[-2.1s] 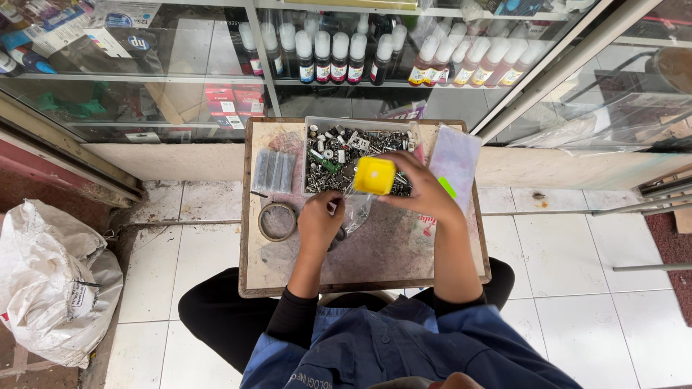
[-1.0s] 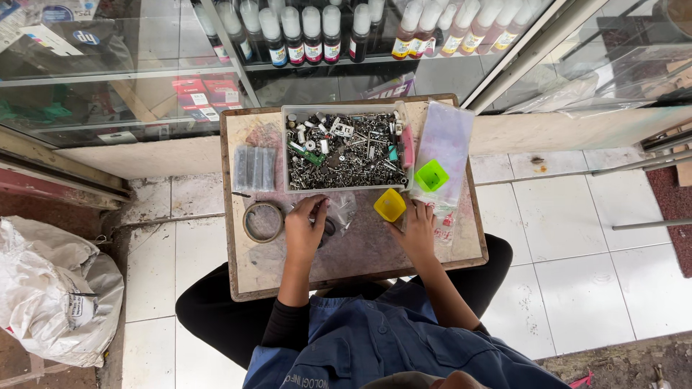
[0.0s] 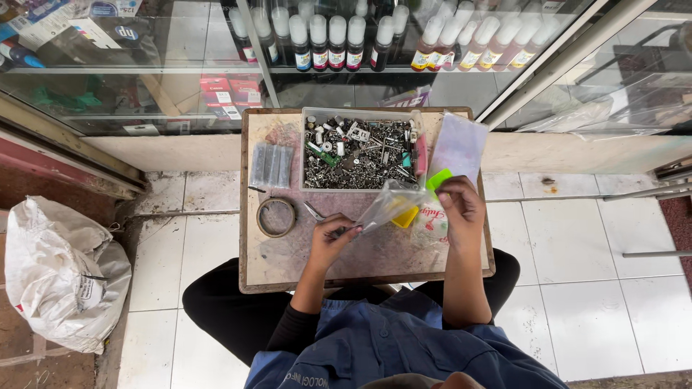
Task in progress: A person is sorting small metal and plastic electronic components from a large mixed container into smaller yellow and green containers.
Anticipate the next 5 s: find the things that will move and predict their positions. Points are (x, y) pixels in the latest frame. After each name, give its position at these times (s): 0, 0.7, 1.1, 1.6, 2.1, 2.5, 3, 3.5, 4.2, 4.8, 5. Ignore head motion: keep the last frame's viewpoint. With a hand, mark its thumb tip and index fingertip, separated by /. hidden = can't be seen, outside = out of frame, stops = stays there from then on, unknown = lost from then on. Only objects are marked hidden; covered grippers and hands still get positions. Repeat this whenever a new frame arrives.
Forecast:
clear plastic bag of metal parts: (384, 209) (369, 218) (367, 222) (335, 200) (344, 198) (360, 187) (371, 187) (360, 199) stops
left hand: (363, 229)/(357, 228) (354, 227)/(355, 228) (339, 222)/(343, 220) (308, 208)/(323, 202) (358, 217)/(356, 221) (356, 211)/(360, 217) (357, 219)/(353, 211) (352, 213)/(351, 210) (353, 212)/(351, 205) (350, 214)/(349, 210) (357, 217)/(353, 207)
right hand: (438, 191)/(440, 192) (374, 211)/(372, 209) (388, 217)/(383, 210) (363, 228)/(357, 222) (372, 222)/(371, 211) (374, 212)/(372, 199) (367, 223)/(365, 209) (372, 207)/(371, 209) (375, 198)/(368, 202) (373, 215)/(369, 208) (367, 219)/(363, 207)

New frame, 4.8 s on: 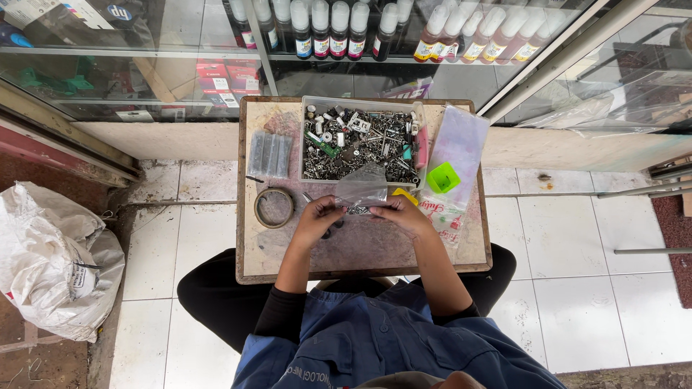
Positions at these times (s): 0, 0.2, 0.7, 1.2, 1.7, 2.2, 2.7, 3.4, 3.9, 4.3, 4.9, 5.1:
clear plastic bag of metal parts: (361, 192) (361, 194) (361, 194) (364, 204) (363, 200) (364, 219) (369, 222) (362, 225) stops
left hand: (348, 208)/(347, 204) (355, 211)/(351, 201) (346, 207)/(345, 203) (334, 209)/(339, 205) (337, 209)/(343, 206) (337, 209)/(350, 210) (353, 216)/(354, 208) (361, 214)/(362, 194) (350, 209)/(343, 181) (350, 211)/(346, 198) (360, 216)/(355, 214) (358, 215)/(351, 221)
right hand: (371, 209)/(367, 201) (365, 213)/(362, 200) (368, 203)/(364, 194) (391, 212)/(379, 217) (381, 203)/(373, 197) (372, 213)/(368, 191) (362, 215)/(361, 203) (369, 213)/(370, 186) (370, 211)/(367, 194) (367, 213)/(366, 196) (361, 220)/(363, 211) (362, 219)/(366, 216)

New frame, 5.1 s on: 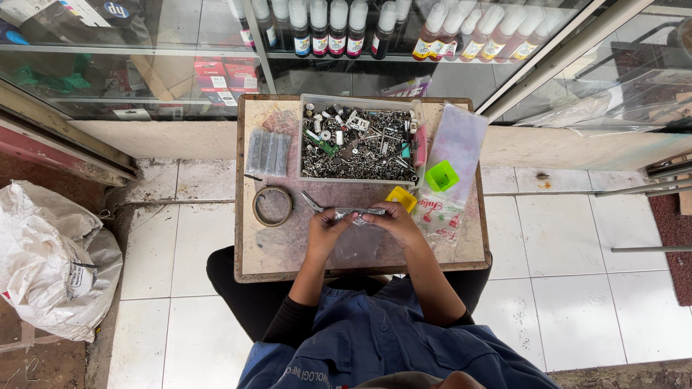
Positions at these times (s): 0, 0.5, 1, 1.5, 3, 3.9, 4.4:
left hand: (356, 215)/(350, 221) (357, 218)/(351, 203) (357, 217)/(355, 213) (356, 218)/(351, 215) (355, 223)/(349, 210) (355, 224)/(351, 212) (354, 220)/(349, 218)
right hand: (360, 219)/(364, 216) (364, 216)/(364, 198) (367, 219)/(367, 199) (370, 215)/(370, 195) (371, 215)/(371, 213) (364, 221)/(363, 200) (374, 225)/(371, 204)

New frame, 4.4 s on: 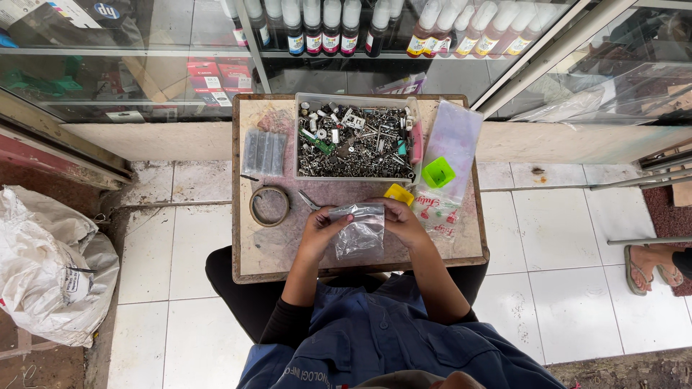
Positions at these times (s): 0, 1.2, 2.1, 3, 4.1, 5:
clear plastic bag of metal parts: (359, 226) (370, 228) (364, 214) stops
left hand: (352, 217)/(347, 216) (366, 234)/(365, 231) (368, 226)/(362, 220) (357, 221)/(354, 215) (351, 217)/(347, 213) (361, 217)/(355, 201)
right hand: (372, 222)/(368, 200) (369, 213)/(372, 206) (367, 224)/(366, 192) (379, 213)/(380, 208) (377, 207)/(382, 206) (371, 212)/(373, 185)

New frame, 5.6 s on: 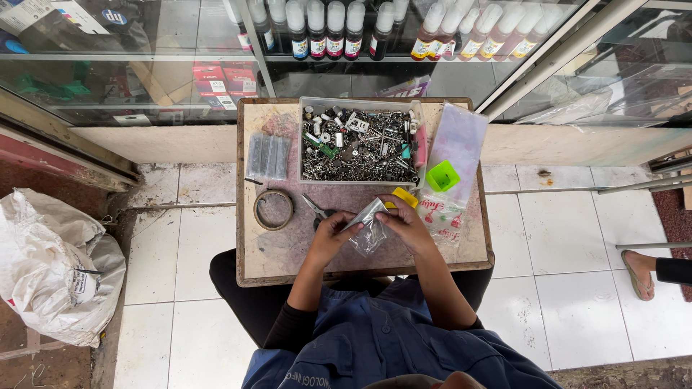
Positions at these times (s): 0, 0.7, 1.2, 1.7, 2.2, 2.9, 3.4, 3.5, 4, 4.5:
left hand: (363, 225)/(361, 218) (362, 226)/(364, 223) (363, 228)/(361, 207) (357, 227)/(357, 215) (363, 236)/(362, 226) (353, 226)/(348, 222) (350, 221)/(350, 208) (352, 223)/(357, 218) (350, 225)/(357, 218) (330, 229)/(324, 217)
right hand: (375, 215)/(376, 194) (368, 226)/(365, 220) (373, 218)/(372, 221) (365, 230)/(362, 211) (368, 217)/(367, 216) (371, 221)/(377, 228) (376, 221)/(388, 219) (376, 220)/(389, 218) (373, 224)/(371, 217) (369, 219)/(369, 216)

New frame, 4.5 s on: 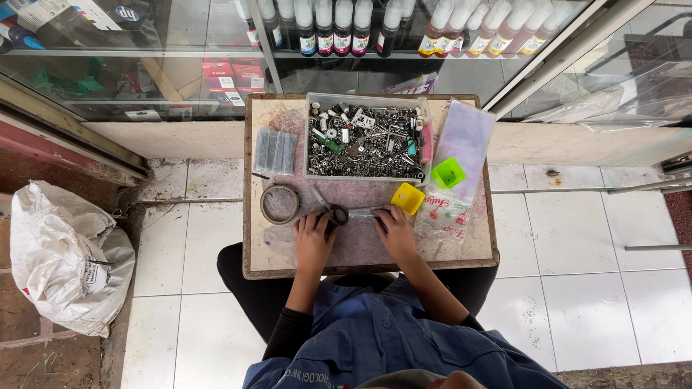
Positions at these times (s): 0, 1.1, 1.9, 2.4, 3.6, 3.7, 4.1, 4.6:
clear plastic bag of metal parts: (364, 213) (381, 203) stops
roll of tape: (280, 203) (291, 200) (319, 206) (327, 206) (334, 223) (334, 222) (325, 210) (302, 219)
black-handled scissors: (332, 211) (329, 216) (339, 225) stops
left hand: (336, 225)/(330, 213) (298, 212)/(299, 210) (328, 220)/(327, 219) (332, 223)/(331, 221) (334, 214)/(336, 213) (331, 212)/(334, 212) (314, 211)/(317, 212) (290, 207)/(293, 210)
right hand: (375, 216)/(375, 212) (339, 218)/(334, 215) (334, 203)/(336, 205) (347, 199)/(348, 201) (347, 205)/(344, 207) (340, 207)/(338, 207) (347, 215)/(344, 212) (322, 245)/(322, 236)

